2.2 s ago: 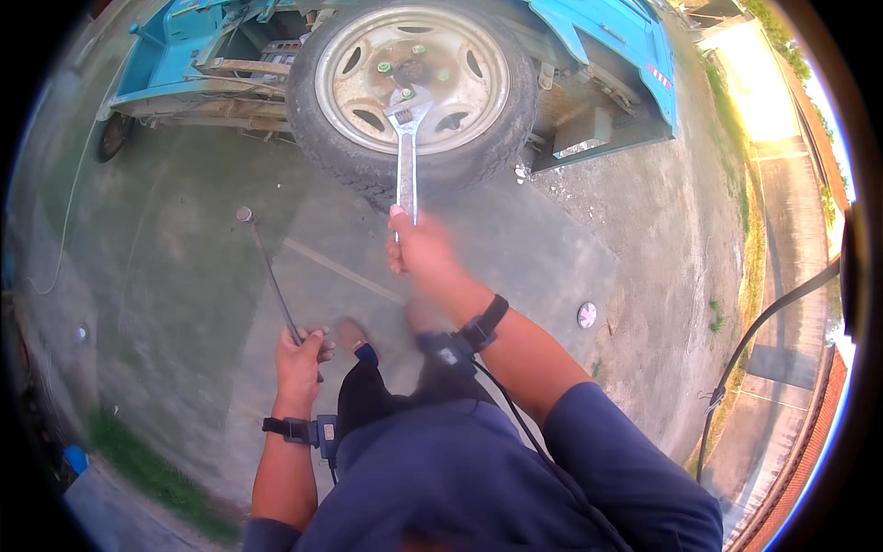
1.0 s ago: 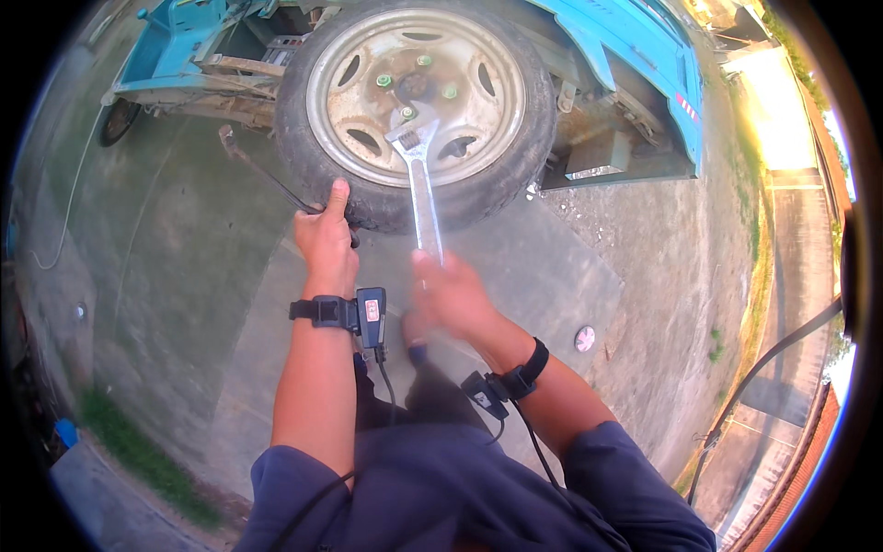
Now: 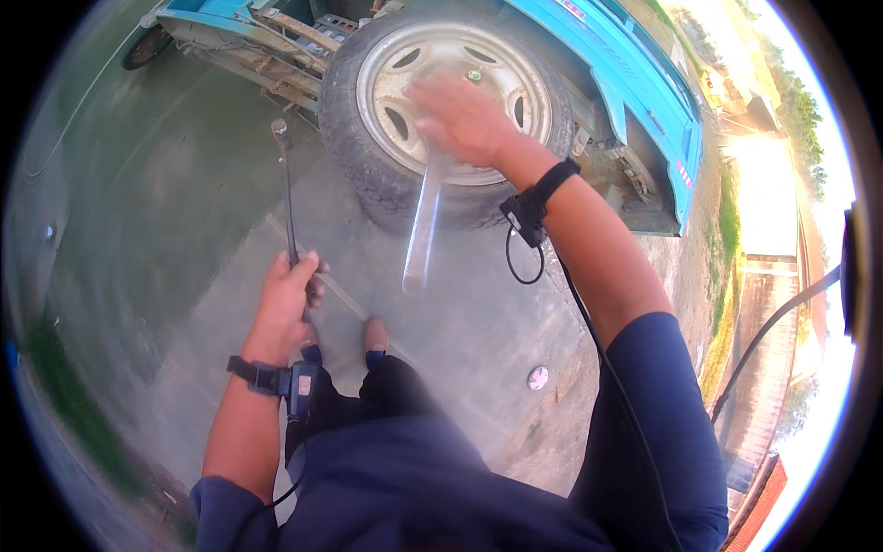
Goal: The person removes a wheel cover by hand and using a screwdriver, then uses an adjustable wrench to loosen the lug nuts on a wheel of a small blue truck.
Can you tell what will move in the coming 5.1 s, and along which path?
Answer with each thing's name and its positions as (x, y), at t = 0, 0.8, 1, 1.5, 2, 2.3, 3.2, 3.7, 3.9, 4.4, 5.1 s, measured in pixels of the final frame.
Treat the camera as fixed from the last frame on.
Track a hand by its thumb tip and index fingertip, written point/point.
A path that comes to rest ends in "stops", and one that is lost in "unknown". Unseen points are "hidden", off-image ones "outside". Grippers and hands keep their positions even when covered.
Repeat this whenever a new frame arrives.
silver adjustable wrench: (428, 200) (417, 207) (399, 196) (408, 196) (430, 199) (430, 201) (452, 204) (432, 195) stops
hammer with looped metal handle: (288, 207) (353, 327) (198, 313) (341, 317) (285, 317) (336, 341) (302, 321) (297, 195) (306, 157) (312, 148) (311, 147)
left hand: (312, 254)/(312, 259) (324, 402)/(318, 401) (270, 379)/(264, 379) (307, 387)/(302, 381) (284, 382)/(280, 380) (315, 400)/(311, 394) (315, 404)/(309, 404) (343, 237)/(327, 246) (357, 171)/(347, 188) (355, 166)/(345, 184) (351, 171)/(351, 176)
right hand: (425, 118)/(416, 87) (416, 121)/(407, 95) (411, 116)/(403, 89) (406, 110)/(402, 83) (415, 121)/(405, 92) (409, 116)/(402, 87) (415, 129)/(407, 93) (402, 126)/(424, 73) (416, 135)/(451, 84) (428, 253)/(412, 268) (422, 266)/(418, 275)

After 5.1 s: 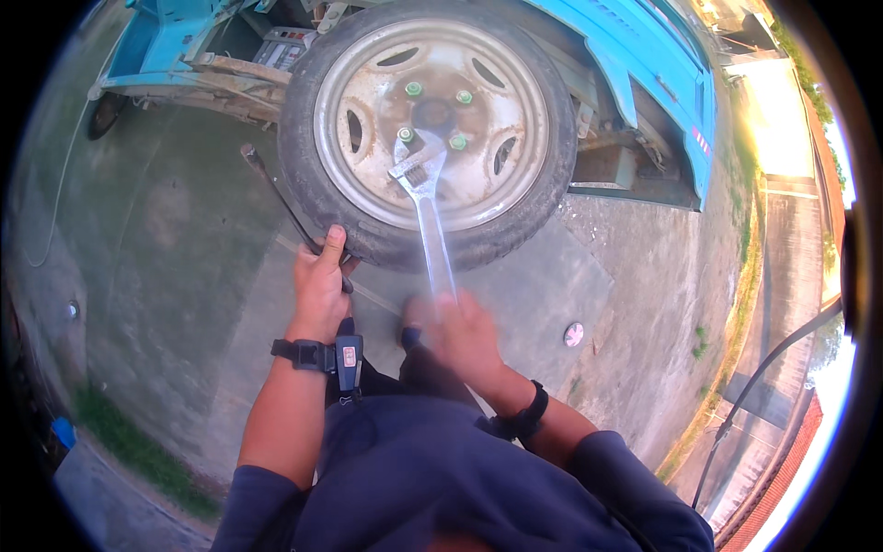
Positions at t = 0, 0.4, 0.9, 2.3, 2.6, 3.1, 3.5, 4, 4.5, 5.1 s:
silver adjustable wrench: (429, 224) (415, 235) (382, 238) (431, 233) (435, 236) (438, 232) (446, 232) (402, 243) (374, 232) (356, 228)
hammer with looped metal handle: (288, 211) (339, 256) (282, 192) (246, 153) (264, 183) (282, 212) (282, 216) (256, 185) (249, 153) (238, 143)
left hand: (338, 228)/(341, 225) (365, 251)/(370, 252) (322, 199)/(325, 200) (275, 147)/(275, 152) (300, 197)/(298, 196) (323, 230)/(321, 230) (327, 233)/(322, 234) (297, 188)/(291, 198) (289, 156)/(283, 170) (281, 150)/(276, 161)
right hand: (435, 313)/(433, 319) (401, 314)/(392, 321) (348, 291)/(339, 301) (447, 310)/(442, 324) (444, 313)/(439, 323) (446, 306)/(445, 317) (459, 294)/(455, 308) (397, 298)/(389, 296) (350, 278)/(342, 283) (403, 191)/(408, 166)

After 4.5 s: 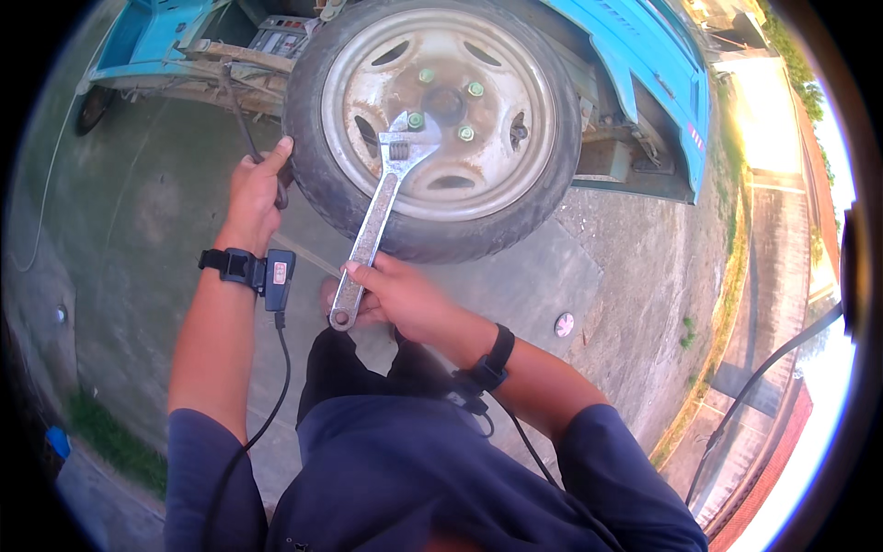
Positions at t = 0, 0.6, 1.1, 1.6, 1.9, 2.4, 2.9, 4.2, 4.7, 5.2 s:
silver adjustable wrench: (378, 215) (363, 209) (368, 217) (367, 221) (387, 232) (383, 229) (386, 227) (428, 227) (427, 227) (389, 223)
hammer with looped metal handle: (246, 134) (234, 124) (206, 293) (226, 342) (189, 332) (171, 352) (336, 357) (338, 380) (273, 352) (244, 201)
left hand: (288, 136)/(281, 152) (279, 131)/(273, 143) (223, 360)/(227, 362) (256, 407)/(254, 408) (221, 400)/(217, 401) (226, 405)/(228, 404) (341, 435)/(337, 434) (326, 437)/(323, 437) (291, 420)/(286, 419) (302, 192)/(298, 198)
right hand: (355, 263)/(345, 269) (414, 170)/(418, 145) (374, 128)/(353, 97) (371, 122)/(355, 92) (377, 128)/(355, 99) (384, 127)/(357, 103) (372, 126)/(352, 99) (380, 131)/(356, 105) (377, 132)/(353, 105) (406, 159)/(399, 122)

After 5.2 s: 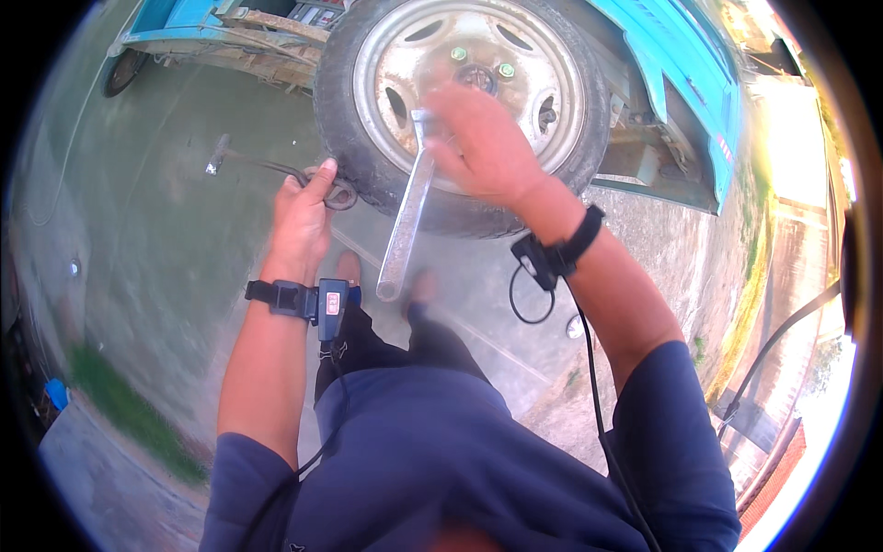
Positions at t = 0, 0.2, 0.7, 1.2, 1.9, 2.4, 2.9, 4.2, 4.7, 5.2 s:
silver adjustable wrench: (413, 200) (411, 188) (413, 184) (437, 189) (429, 214) (453, 210) (442, 213) (447, 187) (427, 204) (421, 203)
hammer with looped metal handle: (273, 167) (287, 150) (276, 145) (289, 176) (290, 166) (289, 165) (289, 168) (295, 169) (285, 162) (286, 146)
left hand: (330, 163)/(326, 168) (350, 154)/(340, 158) (337, 133)/(332, 142) (355, 170)/(349, 180) (351, 182)/(338, 189) (340, 178)/(332, 187) (343, 182)/(334, 190) (342, 162)/(335, 170) (331, 156)/(323, 161) (333, 144)/(330, 148)
right hand: (434, 139)/(430, 103) (421, 284)/(425, 278) (391, 235)/(374, 264) (438, 252)/(423, 278) (419, 278)/(400, 298) (431, 277)/(412, 294) (425, 285)/(406, 307) (427, 257)/(413, 284) (413, 261)/(391, 279) (394, 247)/(378, 261)

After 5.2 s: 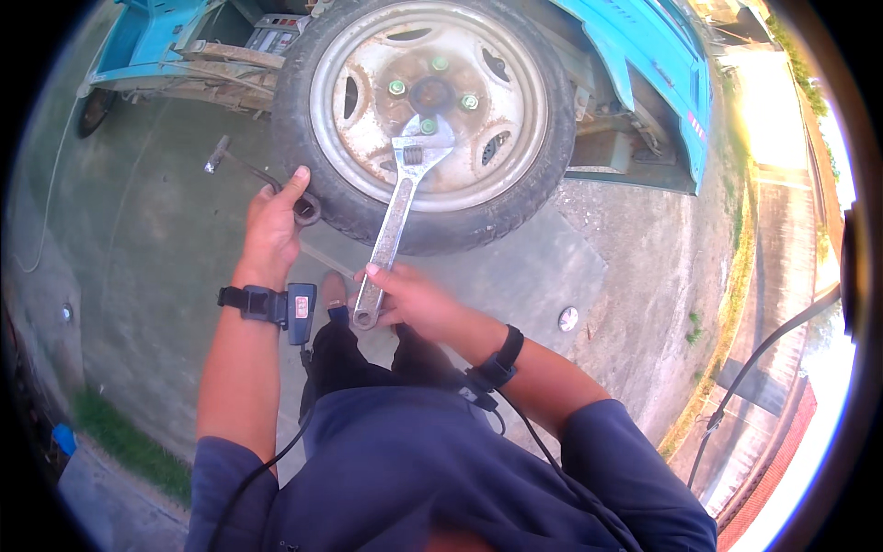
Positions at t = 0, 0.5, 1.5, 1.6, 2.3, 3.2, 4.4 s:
silver adjustable wrench: (396, 217) (387, 216) (384, 236) (384, 236) (384, 239) (378, 237) (402, 233)
hammer with looped metal handle: (259, 174) (260, 173) (243, 316) (241, 324) (249, 366) (230, 403) (238, 288)
left hand: (304, 167)/(302, 171) (307, 169)/(306, 172) (267, 350)/(268, 350) (266, 368)/(269, 366) (290, 436)/(294, 416) (284, 432)/(283, 428) (269, 309)/(269, 304)
right hand: (374, 263)/(360, 278) (362, 256)/(357, 270) (373, 144)/(357, 109) (373, 144)/(358, 109) (373, 143)/(354, 112) (372, 135)/(352, 101) (370, 129)/(360, 90)

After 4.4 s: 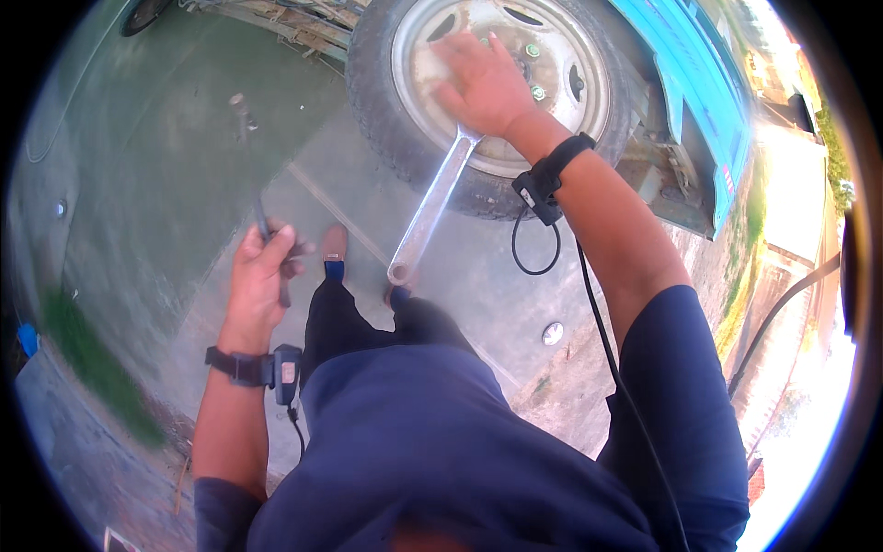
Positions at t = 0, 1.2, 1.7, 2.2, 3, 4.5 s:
silver adjustable wrench: (440, 190) (493, 181) (508, 178) (470, 204) (453, 189) (443, 175)
hammer with looped metal handle: (257, 200) (299, 107) (348, 155) (280, 162) (312, 105) (337, 149)
left hand: (285, 230)/(284, 226) (360, 108)/(346, 122) (399, 175)/(386, 182) (324, 182)/(312, 192) (361, 112)/(355, 117) (378, 166)/(377, 163)
right hand: (439, 82)/(439, 44) (491, 251)/(483, 271) (502, 263)/(495, 284) (456, 266)/(445, 277) (435, 245)/(420, 241) (398, 222)/(383, 224)

